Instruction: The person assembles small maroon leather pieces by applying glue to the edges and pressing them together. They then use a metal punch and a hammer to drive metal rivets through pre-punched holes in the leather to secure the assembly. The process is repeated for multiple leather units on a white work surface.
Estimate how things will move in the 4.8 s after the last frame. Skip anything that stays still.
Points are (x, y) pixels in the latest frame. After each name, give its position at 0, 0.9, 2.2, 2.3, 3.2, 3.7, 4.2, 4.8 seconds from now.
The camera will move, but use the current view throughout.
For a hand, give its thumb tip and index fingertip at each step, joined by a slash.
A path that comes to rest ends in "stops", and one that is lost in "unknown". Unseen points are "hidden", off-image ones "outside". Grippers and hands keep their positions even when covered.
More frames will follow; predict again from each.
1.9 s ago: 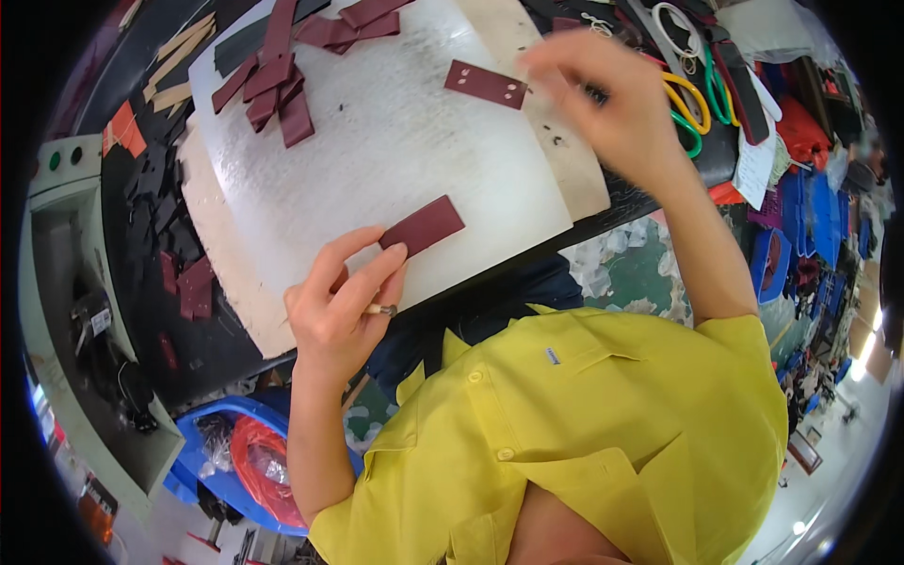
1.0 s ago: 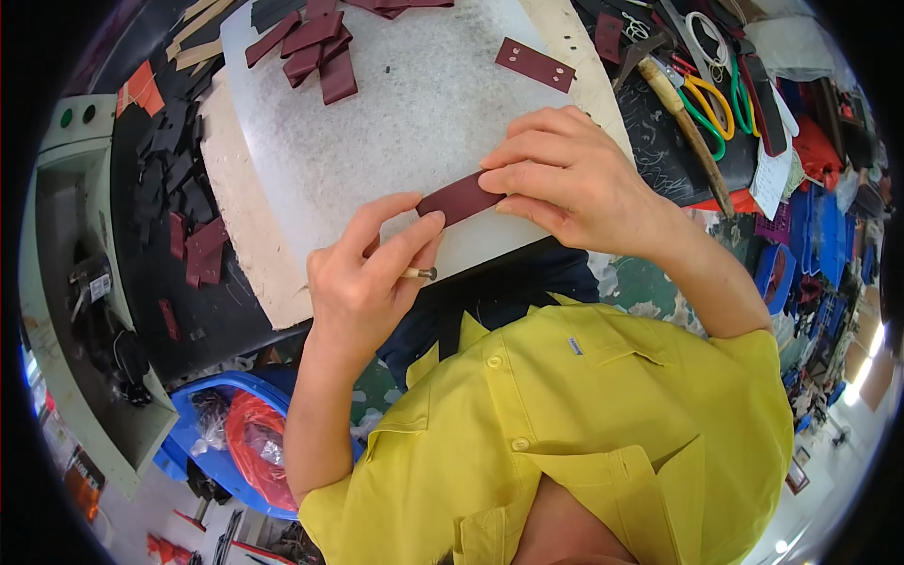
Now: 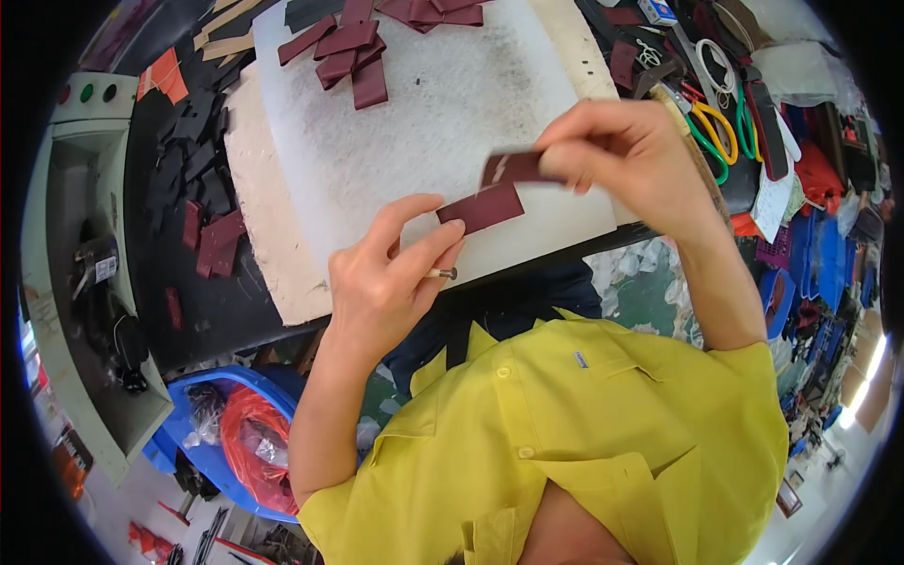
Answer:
maroon leather piece with holes: (525, 167) (484, 210) (479, 211) (480, 209) (478, 214) (488, 214) (492, 214) (515, 212)
metal punch with wrapped grip: (442, 273) (446, 280) (439, 272) (441, 269) (352, 225) (436, 180) (454, 184) (469, 192)
wooden-handled hammer: (675, 116) (675, 116) (675, 116) (675, 116) (675, 116) (675, 116) (675, 116) (693, 118)
left hand: (444, 247)/(450, 230) (451, 246)/(465, 222) (445, 243)/(454, 230) (446, 243)/(454, 228) (373, 216)/(372, 199) (459, 179)/(460, 177) (484, 189)/(470, 196) (496, 194)/(480, 202)
right hand: (546, 160)/(540, 156) (504, 198)/(510, 192) (519, 223)/(521, 204) (518, 221)/(520, 204) (519, 220)/(520, 210) (517, 221)/(529, 208) (520, 221)/(531, 206) (675, 116)/(694, 111)

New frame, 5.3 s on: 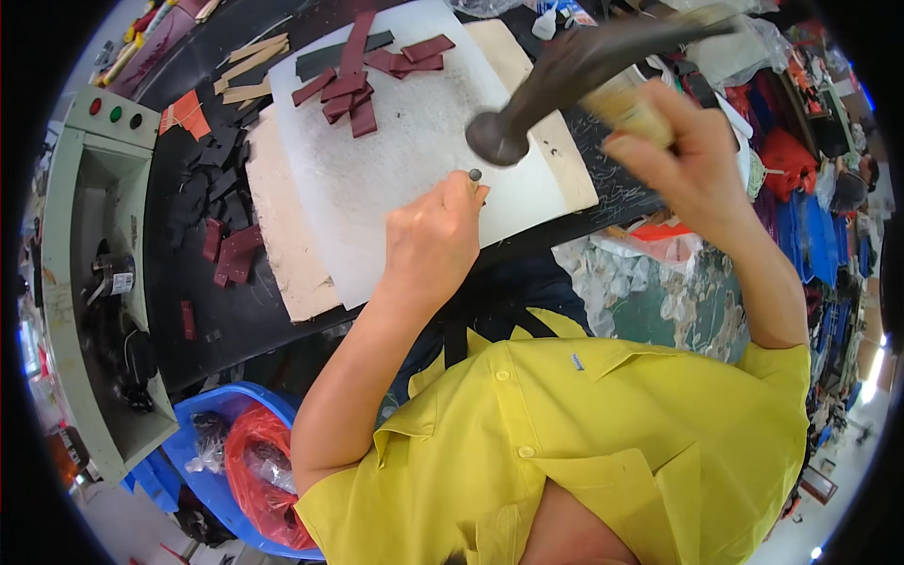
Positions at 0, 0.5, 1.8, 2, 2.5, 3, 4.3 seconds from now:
metal punch with wrapped grip: (473, 184) (470, 175) (453, 178) (462, 171) (470, 169) (437, 171) (429, 205)
wooden-handled hammer: (621, 107) (587, 157) (560, 189) (577, 127) (585, 142) (552, 190) (567, 135)
left hand: (478, 191)/(466, 198) (476, 190)/(463, 193) (470, 181)/(453, 188) (475, 181)/(459, 187) (477, 185)/(464, 186) (450, 177)/(441, 182) (437, 208)/(426, 217)
right hand: (611, 142)/(627, 120) (582, 178)/(614, 159) (559, 203)/(578, 182) (575, 152)/(604, 136) (586, 165)/(612, 148) (558, 202)/(573, 180) (565, 151)/(588, 135)

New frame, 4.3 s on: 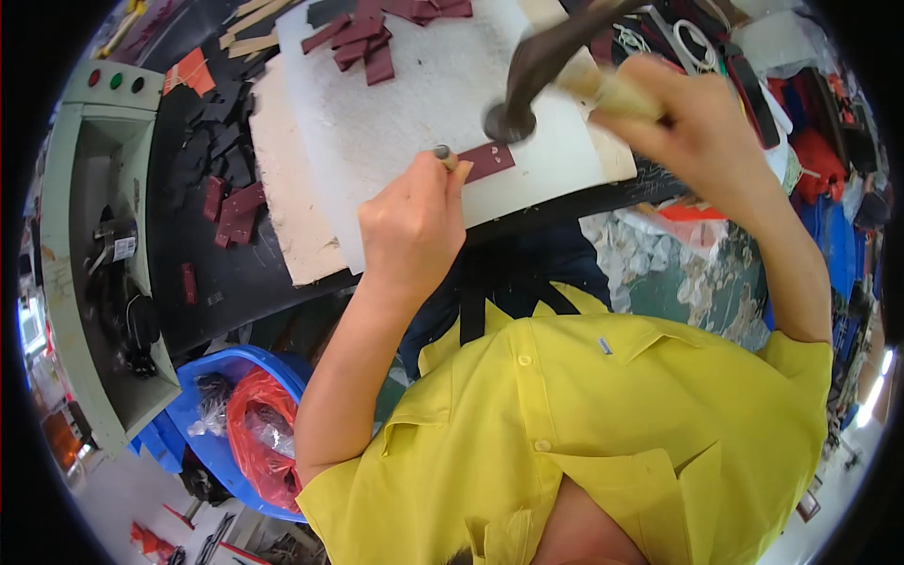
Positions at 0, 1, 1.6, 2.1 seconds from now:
metal punch with wrapped grip: (449, 161) (402, 151) (429, 153) hidden
wooden-handled hammer: (614, 93) (560, 154) (562, 156) (568, 67)
left hand: (458, 165)/(445, 174) (425, 151)/(419, 152) (452, 156)/(436, 164) (463, 155)/(444, 166)
right hand: (611, 111)/(638, 97) (575, 170)/(591, 144) (573, 171)/(593, 147) (601, 66)/(619, 48)

